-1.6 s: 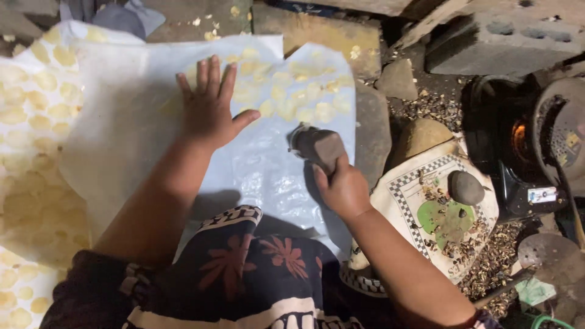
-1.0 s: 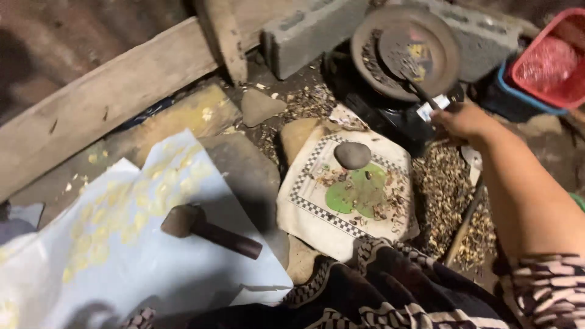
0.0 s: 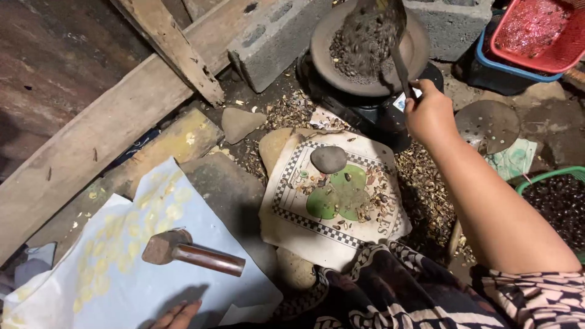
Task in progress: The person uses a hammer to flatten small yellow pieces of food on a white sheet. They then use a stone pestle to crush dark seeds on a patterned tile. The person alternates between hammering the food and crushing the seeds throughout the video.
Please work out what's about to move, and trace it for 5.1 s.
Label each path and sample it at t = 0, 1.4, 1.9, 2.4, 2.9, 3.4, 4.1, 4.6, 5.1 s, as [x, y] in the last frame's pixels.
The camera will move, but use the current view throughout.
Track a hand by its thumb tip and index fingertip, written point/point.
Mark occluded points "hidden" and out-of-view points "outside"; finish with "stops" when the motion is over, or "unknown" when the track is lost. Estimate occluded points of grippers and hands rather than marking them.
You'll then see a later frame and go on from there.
perforated ladle with wooden handle: [386, 38] [385, 56] [371, 68] [380, 72] [374, 71] [385, 66] [380, 73] [370, 80] [342, 140]
small batch of roasted seeds: hidden [377, 50] [365, 59] [366, 58] [368, 57] [378, 54] [367, 65] [360, 72] [313, 143]
left hand: outside/[198, 302] outside/[203, 299] outside/[204, 301] [279, 272]/[281, 265] [290, 164]/[295, 166] [329, 202]/[332, 193] [325, 201]/[321, 188] [327, 202]/[318, 180] [337, 203]/[300, 168]
right hand: [412, 99]/[411, 85] [421, 104]/[426, 98] [416, 116]/[418, 110] [417, 108]/[418, 101] [422, 113]/[421, 105] [441, 107]/[439, 103] [435, 120]/[438, 112] [439, 131]/[437, 120] [454, 189]/[445, 169]

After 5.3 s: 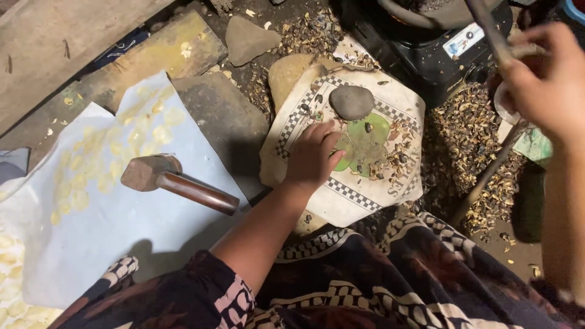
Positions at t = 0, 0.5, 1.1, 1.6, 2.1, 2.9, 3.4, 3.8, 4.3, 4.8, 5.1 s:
perforated ladle with wooden handle: [484, 23] [446, 43] stops
round grey stone pestle: [352, 101] [351, 102] [354, 154] [372, 145] [362, 153] [355, 144] [351, 133] [345, 137] [341, 133] [325, 131] [333, 124]
left hand: [343, 152]/[339, 137] [338, 147]/[336, 142] [330, 150]/[330, 130] [347, 146]/[340, 138] [320, 146]/[320, 136] [335, 151]/[330, 141] [313, 145]/[319, 136] [321, 148]/[315, 132] [310, 144]/[308, 138] [303, 145]/[302, 138] [305, 139]/[300, 131]
right hand: [505, 60]/[518, 43] [345, 123]/[344, 89] [344, 164]/[347, 140] [360, 153]/[369, 134] [344, 163]/[351, 140] [347, 160]/[351, 135] [339, 145]/[349, 124] [335, 149]/[342, 123] [333, 146]/[346, 125] [317, 144]/[321, 120] [326, 139]/[336, 119]

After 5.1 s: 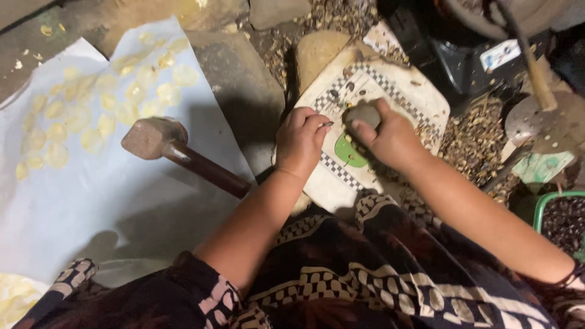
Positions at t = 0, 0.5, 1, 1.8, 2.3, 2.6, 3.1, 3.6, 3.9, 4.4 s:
round grey stone pestle: [362, 119] [336, 122] [346, 121] [395, 103] stops
small batch of roasted seeds: [343, 92] [343, 92] [343, 92] [343, 92] [343, 92] [343, 92] [343, 92] [343, 92] [343, 92] [338, 137]
left hand: [328, 128]/[325, 120] [342, 158]/[314, 111] [344, 161]/[328, 115] [336, 132]/[341, 121] [379, 165]/[373, 148] [373, 166]/[375, 149] [351, 162]/[344, 154] [330, 140]/[328, 133] [334, 122]/[331, 124] [348, 135]/[349, 133]
right hand: [354, 133]/[367, 114] [335, 141]/[338, 112] [340, 140]/[349, 118] [387, 159]/[388, 153] [381, 146]/[384, 169] [374, 153]/[377, 175] [361, 157]/[363, 153] [349, 154]/[353, 148] [365, 131]/[362, 130] [373, 149]/[368, 143]

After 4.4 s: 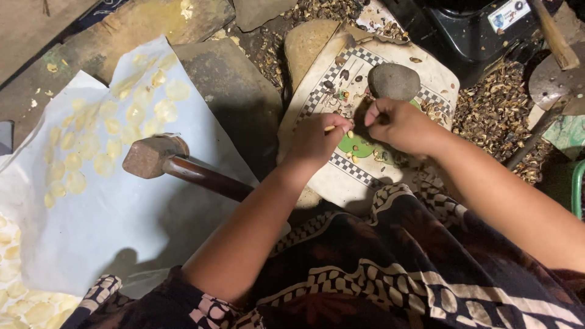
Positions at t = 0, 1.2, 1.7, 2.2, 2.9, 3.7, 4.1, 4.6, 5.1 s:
metal hammer with brown handle: [175, 165] [175, 165] [175, 165] [175, 163] [185, 157] [137, 141] [36, 117] [76, 141] [70, 142]
small batch of roasted seeds: [336, 129] [286, 107] [290, 105] [208, 139] [112, 179] [107, 190] [96, 196] [81, 203] [83, 207]
left hand: [347, 126]/[348, 122] [285, 85]/[287, 94] [296, 76]/[302, 87] [101, 153]/[96, 152] [129, 171]/[124, 172] [123, 181]/[118, 182] [121, 168]/[113, 173] [111, 198]/[88, 194] [106, 194]/[97, 189]
right hand: [373, 137]/[369, 131] [334, 137]/[339, 128] [391, 66]/[385, 60] [178, 182]/[188, 155] [178, 174]/[196, 155] [134, 156]/[153, 140] [59, 156]/[79, 158] [86, 164]/[106, 148] [74, 170]/[99, 148]

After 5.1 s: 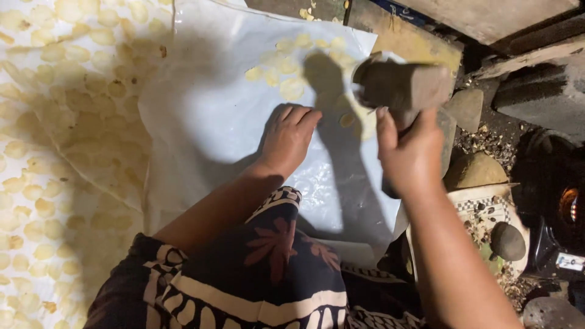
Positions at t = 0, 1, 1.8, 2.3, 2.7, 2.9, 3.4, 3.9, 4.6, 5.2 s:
metal hammer with brown handle: [402, 101] [359, 114] [341, 116] [328, 124] [398, 58] [317, 106] [309, 108] [285, 106] [288, 101] [329, 183]
left hand: [314, 125]/[318, 117] [300, 129]/[296, 124] [283, 133]/[276, 121] [280, 122]/[278, 120] [303, 105]/[289, 100] [263, 110]/[260, 101] [260, 113]/[266, 105] [256, 115]/[250, 94] [240, 121]/[242, 99] [263, 124]/[252, 96]
right hand: [377, 114]/[400, 119] [348, 127]/[362, 134] [322, 134]/[345, 128] [325, 136]/[343, 134] [369, 79]/[364, 105] [312, 123]/[333, 116] [306, 124]/[325, 117] [289, 118]/[302, 124] [289, 125]/[311, 115] [321, 195]/[339, 192]

